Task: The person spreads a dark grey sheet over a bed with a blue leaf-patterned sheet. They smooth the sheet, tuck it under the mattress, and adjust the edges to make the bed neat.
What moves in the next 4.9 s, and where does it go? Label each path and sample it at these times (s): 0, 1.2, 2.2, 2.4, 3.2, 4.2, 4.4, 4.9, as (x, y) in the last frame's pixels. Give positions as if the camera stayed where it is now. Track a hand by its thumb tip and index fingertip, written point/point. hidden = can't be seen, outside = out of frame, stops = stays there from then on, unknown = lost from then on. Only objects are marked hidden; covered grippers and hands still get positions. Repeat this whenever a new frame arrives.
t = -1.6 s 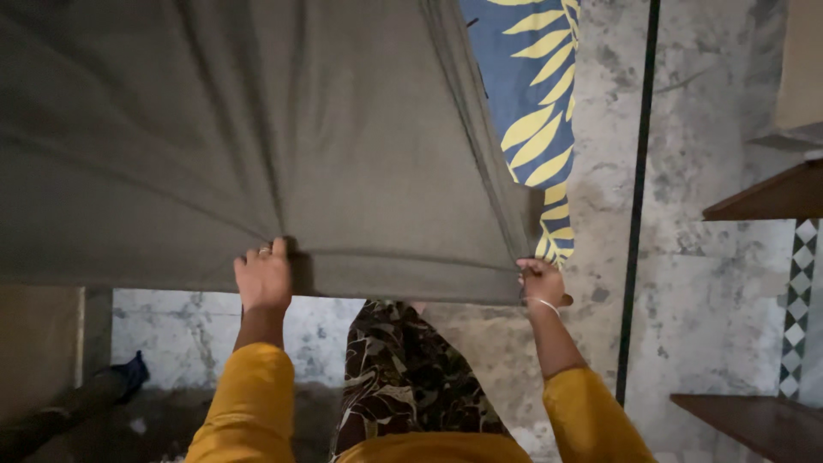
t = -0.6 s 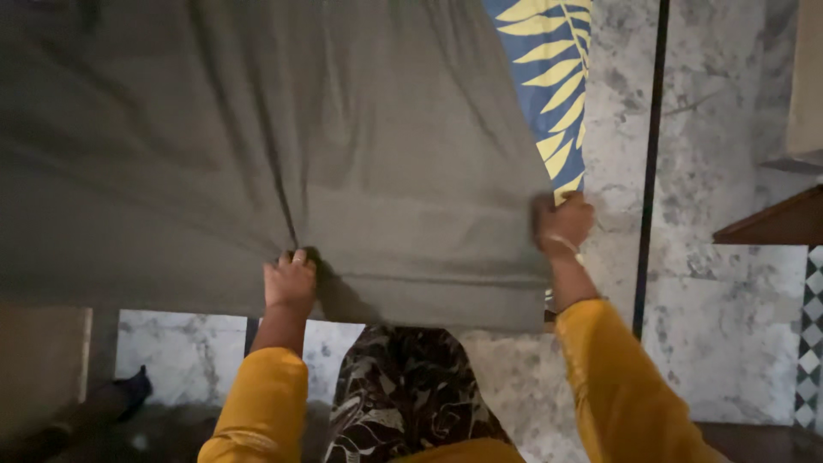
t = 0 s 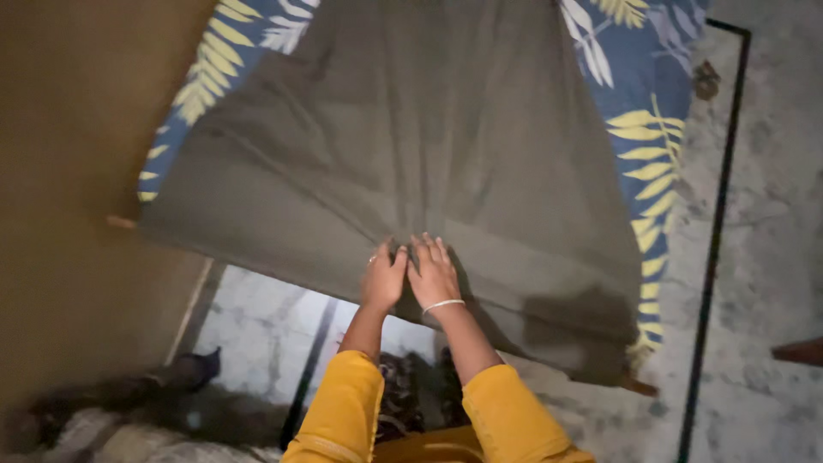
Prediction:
dark grey sheet: (418, 141) (441, 151) (428, 151) (428, 150) (441, 175) (452, 193) (456, 199) (438, 196)
left hand: (404, 250)/(390, 238) (223, 121)/(229, 121) (219, 83)/(227, 90) (187, 103)/(183, 110) (159, 216)/(158, 214) (187, 165)/(174, 155) (245, 159)/(238, 162) (179, 139)/(175, 142)
right hand: (408, 262)/(416, 236) (355, 234)/(368, 215) (368, 217)/(372, 211) (362, 231)/(365, 226) (340, 297)/(340, 284) (369, 269)/(374, 263) (354, 283)/(368, 265) (350, 280)/(355, 270)

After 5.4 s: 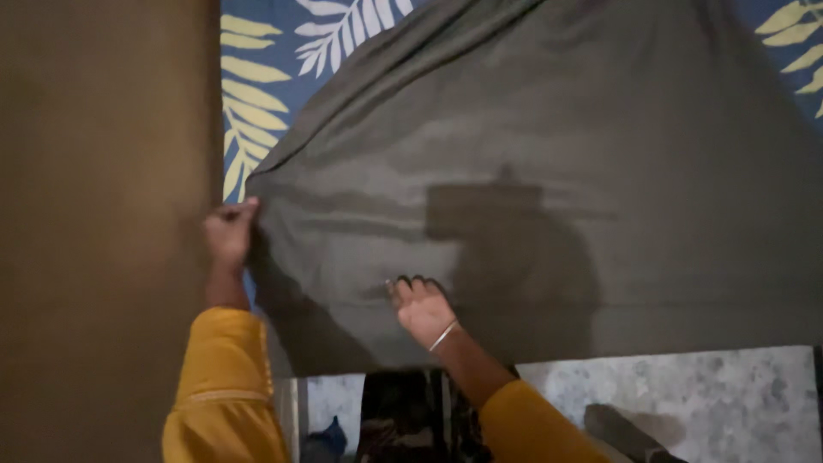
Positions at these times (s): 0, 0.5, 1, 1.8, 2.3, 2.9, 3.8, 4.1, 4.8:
dark grey sheet: (547, 174) (564, 176) (602, 242) (657, 350) (748, 275) (604, 139) (588, 121) (605, 100) (605, 103)
left hand: (256, 201)/(246, 210) (251, 259)/(249, 274) (269, 365)/(258, 360) (544, 415)/(502, 357) outside/(770, 266) (664, 166)/(621, 145) (631, 115)/(602, 86) (621, 109)/(610, 71) (609, 111)/(604, 104)
right hand: (405, 305)/(393, 282) (428, 332)/(408, 307) (527, 391)/(511, 356) outside/(583, 419) outside outside (797, 55)/(803, 47) outside outside

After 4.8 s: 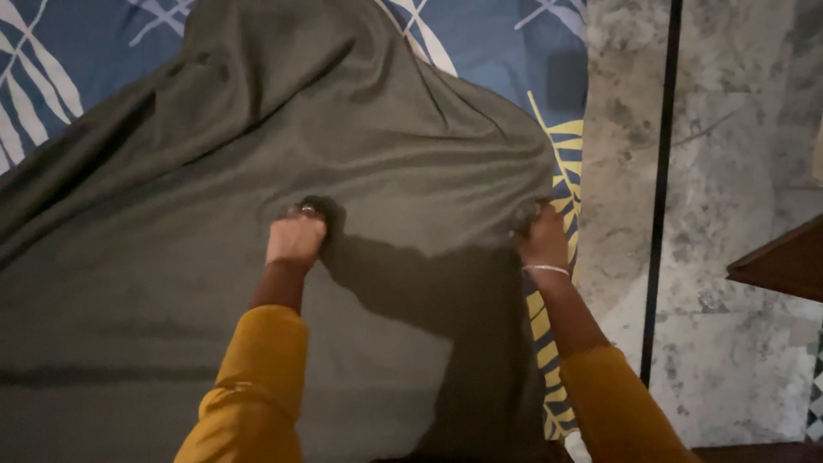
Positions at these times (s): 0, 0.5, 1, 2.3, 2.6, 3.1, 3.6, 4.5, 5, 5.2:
dark grey sheet: (289, 231) (296, 236) (297, 236) (286, 237) (276, 247) (268, 250) (272, 249) (261, 385) (269, 302) (284, 285)
left hand: (308, 231)/(308, 223) (327, 239)/(313, 229) (327, 248)/(312, 237) (347, 340)/(337, 322) (326, 340)/(323, 328) (386, 359)/(396, 326) (396, 366)/(399, 331) (224, 445)/(210, 406) (98, 371)/(83, 356) (76, 322)/(70, 314)
right hand: (517, 230)/(539, 208) (531, 214)/(535, 219) (521, 213)/(518, 215) (568, 305)/(564, 302) (547, 291)/(555, 291) (532, 247)/(534, 245) (509, 222)/(512, 218) (240, 444)/(242, 407) (177, 358)/(190, 334) (198, 321)/(210, 297)

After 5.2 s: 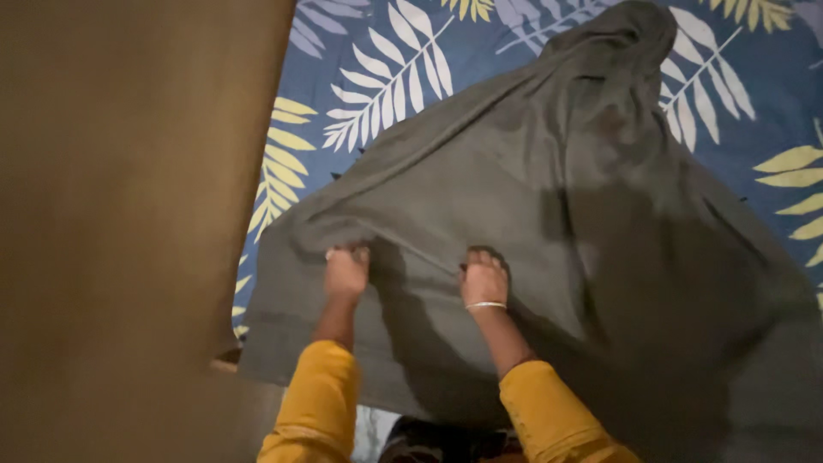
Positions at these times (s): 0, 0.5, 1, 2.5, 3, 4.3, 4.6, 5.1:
dark grey sheet: (547, 251) (549, 233) (537, 242) (536, 271) (475, 253) (421, 255) (407, 256) (412, 248)
left hand: (365, 251)/(355, 245) (356, 182)/(358, 187) (302, 160)/(303, 161) (259, 289)/(246, 293) (268, 284)/(271, 278) (260, 262)/(257, 255) (255, 251)/(251, 247) (244, 265)/(255, 250)
right hand: (460, 270)/(471, 252) (459, 250)/(470, 233) (458, 251)/(464, 240) (547, 332)/(547, 340) (362, 243)/(348, 218) (409, 134)/(420, 137) (385, 72)/(393, 78) (411, 169)/(414, 160)

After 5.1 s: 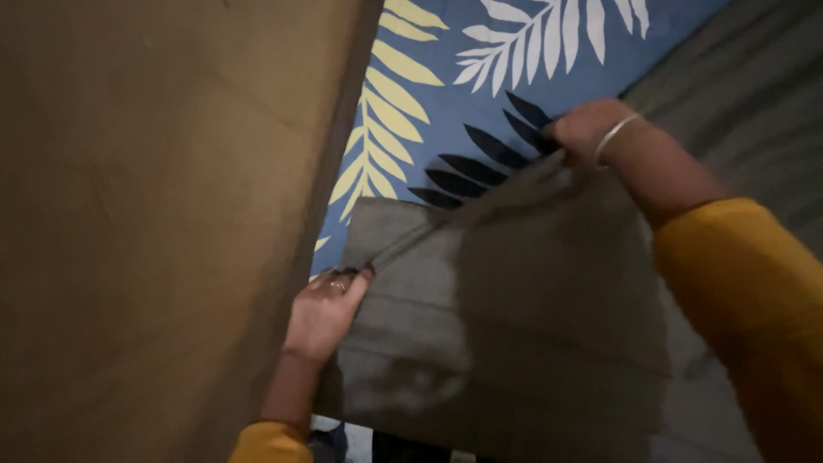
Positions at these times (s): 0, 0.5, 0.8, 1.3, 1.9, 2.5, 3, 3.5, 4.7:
dark grey sheet: (604, 283) (627, 268) (615, 264) (646, 284) (740, 273) (815, 297) (760, 372) outside outside
left hand: (350, 293)/(365, 273) (339, 255)/(337, 240) (321, 245)/(308, 235) (300, 229)/(263, 234) (630, 108)/(608, 34) (598, 161)/(619, 114) (741, 326)/(746, 260) (744, 343)/(756, 317) outside
right hand: (574, 160)/(572, 146) (660, 66)/(666, 57) (557, 144)/(541, 110) (657, 243)/(695, 189) outside outside outside (817, 449)/(796, 430) outside

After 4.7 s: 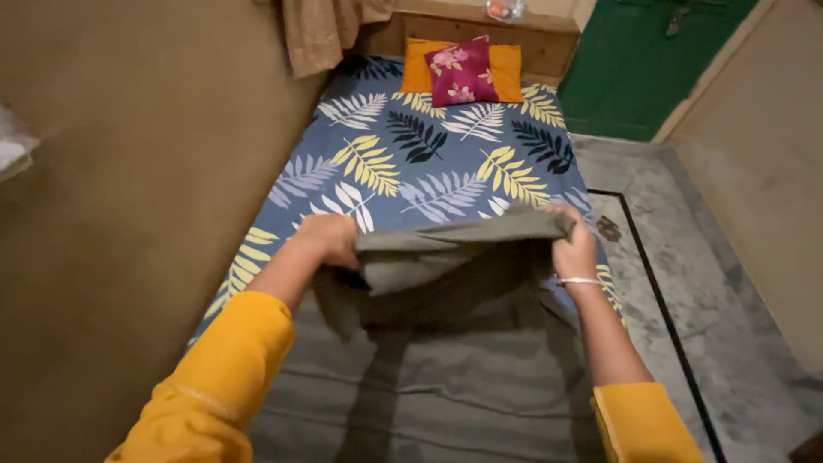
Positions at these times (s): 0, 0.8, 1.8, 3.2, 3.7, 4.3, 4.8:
dark grey sheet: (431, 341) (434, 281) (418, 347) (437, 314) (441, 322) (441, 329) (436, 330)
left hand: (346, 265)/(340, 247) (328, 144)/(328, 129) (323, 291)/(317, 288) (369, 360)/(356, 322) (400, 395)/(404, 359) outside/(434, 420) (399, 442)/(402, 413)
right hand: (560, 235)/(545, 211) (535, 237)/(547, 198) (545, 285)/(536, 289) (657, 316)/(678, 315) (643, 410)/(658, 400) (644, 441)/(681, 457) (687, 460)/outside

